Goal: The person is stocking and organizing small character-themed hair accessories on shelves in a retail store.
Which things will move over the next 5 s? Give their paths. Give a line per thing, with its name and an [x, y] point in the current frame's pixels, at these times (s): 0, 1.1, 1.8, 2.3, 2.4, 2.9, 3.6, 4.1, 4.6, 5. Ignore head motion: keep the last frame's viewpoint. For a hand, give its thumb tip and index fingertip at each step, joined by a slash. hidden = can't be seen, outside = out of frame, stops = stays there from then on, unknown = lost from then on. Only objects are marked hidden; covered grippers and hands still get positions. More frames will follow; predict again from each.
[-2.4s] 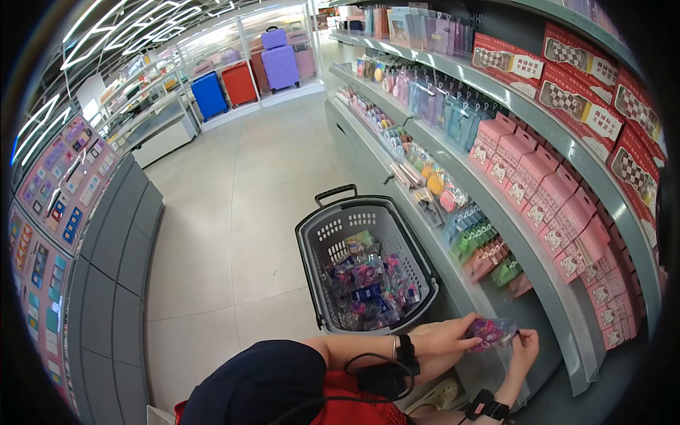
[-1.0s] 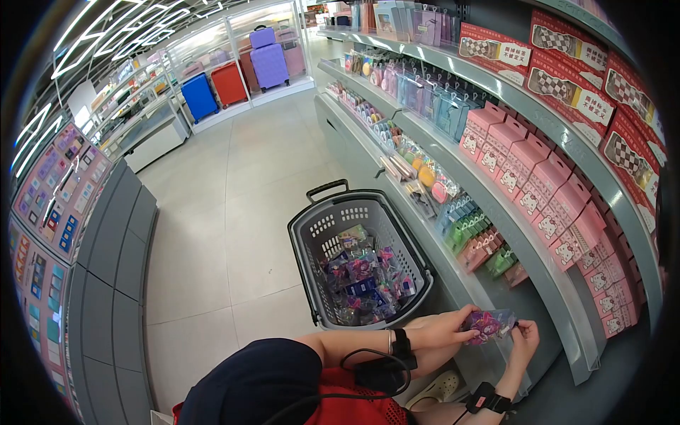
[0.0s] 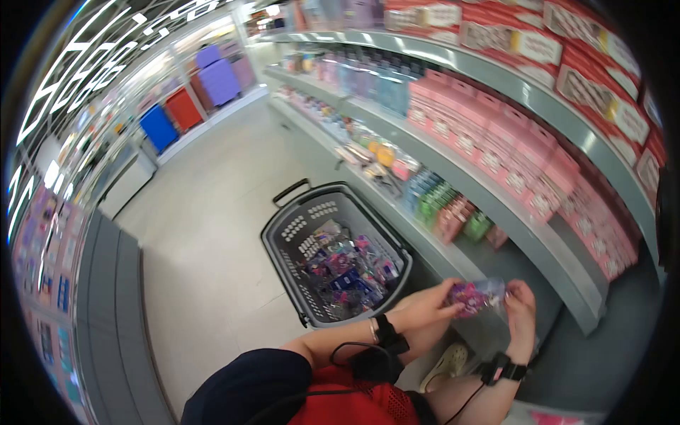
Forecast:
clear packet with purple cartoon character: [475, 296] [517, 261] [508, 257] [510, 239] [509, 237] [516, 237] [508, 231] stops
left hand: [455, 297]/[453, 273] [495, 297]/[493, 278] [494, 297]/[495, 285] [489, 291]/[490, 279] [487, 289]/[488, 277] [485, 286]/[485, 276] [477, 272]/[477, 263] [474, 260]/[476, 253] [351, 262]/[346, 256] [335, 299]/[330, 293]
right hand: [502, 282]/[504, 271] [523, 269]/[536, 263] [512, 263]/[521, 266] [516, 241]/[522, 239] [518, 238]/[523, 235] [526, 231]/[528, 229] [532, 273]/[532, 273] [508, 276]/[505, 296] [478, 277]/[485, 287] [479, 275]/[482, 278]

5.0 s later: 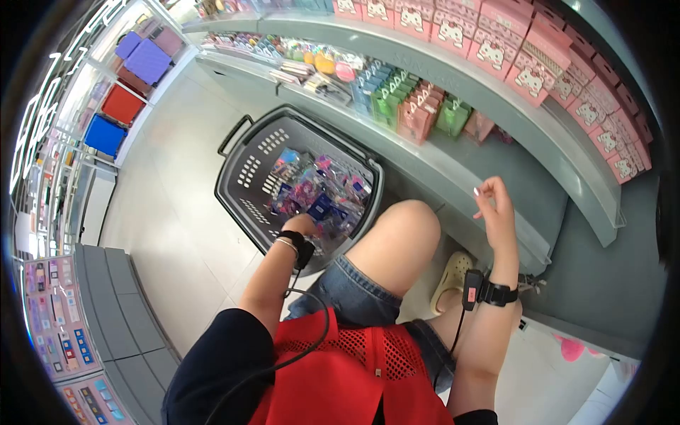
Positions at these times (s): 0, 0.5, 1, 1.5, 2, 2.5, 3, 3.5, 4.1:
clear packet with purple cartoon character: hidden [336, 223] [319, 209] [398, 173] [435, 199] [442, 205] [492, 195] [515, 186] [521, 190]
left hand: [320, 239]/[314, 233] [330, 232]/[319, 232] [315, 206]/[303, 218] [367, 164]/[394, 176] [406, 193]/[430, 203] [411, 201]/[435, 211] [456, 185]/[462, 185] [494, 221]/[486, 180] [494, 208]/[482, 168]
right hand: [480, 193]/[484, 197] [473, 203]/[479, 210] [470, 205]/[475, 207] [458, 206]/[459, 207] [476, 202]/[469, 181] [479, 201]/[468, 184] [530, 187]/[524, 178] [522, 189]/[532, 180] [522, 190]/[534, 180]

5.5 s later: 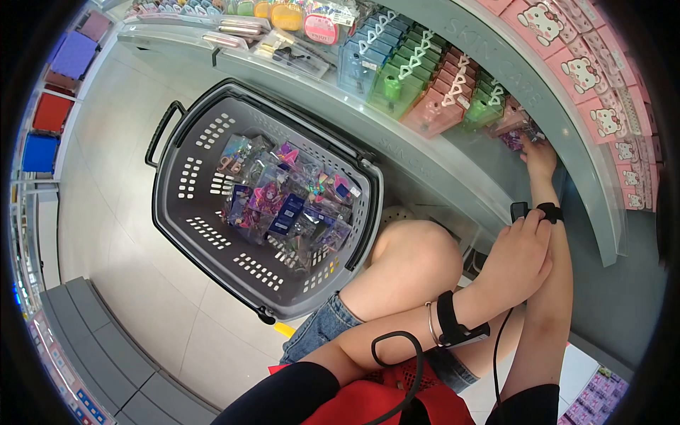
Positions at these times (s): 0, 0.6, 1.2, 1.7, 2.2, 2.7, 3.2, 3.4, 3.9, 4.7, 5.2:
left hand: [543, 249]/[542, 222] [545, 251]/[542, 228] [544, 251]/[542, 231] [543, 252]/[541, 233] [544, 253]/[541, 234] [542, 252]/[540, 233] [537, 250]/[545, 227] [458, 201]/[460, 170] [269, 218]/[246, 206] [265, 222]/[240, 203] [266, 215]/[243, 201]
right hand: [521, 131]/[532, 132] [523, 130]/[530, 130] [521, 128]/[525, 121] [518, 129]/[524, 131] [519, 129]/[524, 135] [521, 141]/[525, 142] [559, 215]/[555, 213] [539, 222]/[545, 216] [502, 229]/[504, 230] [509, 232]/[514, 241] [489, 237]/[499, 236]

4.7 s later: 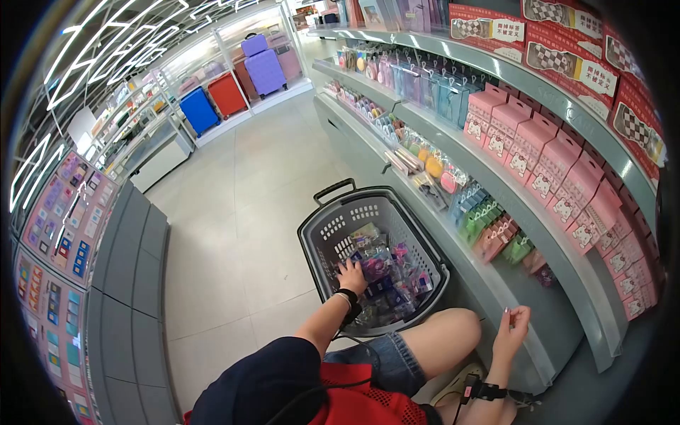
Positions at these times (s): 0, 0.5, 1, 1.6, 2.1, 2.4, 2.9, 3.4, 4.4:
clear packet with purple cartoon character: hidden hidden [373, 271] [373, 268] [376, 272] [379, 269] [378, 254] [491, 264] [550, 314]
clear packet with purple cartoon character: hidden hidden [372, 274] [372, 272] [374, 275] [377, 273] [376, 261] [478, 282] [512, 282]
left hand: [364, 280]/[356, 260] [367, 276]/[357, 261] [375, 269]/[359, 265] [374, 267]/[366, 267] [375, 270]/[369, 273] [376, 272]/[370, 274] [369, 260]/[361, 257] [474, 269]/[476, 260] [508, 284]/[516, 270]
right hand: [509, 307]/[511, 313] [497, 311]/[503, 311] [494, 318]/[498, 318] [511, 325]/[515, 328] [549, 334]/[545, 339] [540, 320]/[541, 323] [535, 316]/[538, 317] [535, 309]/[533, 303] [563, 326]/[560, 325]

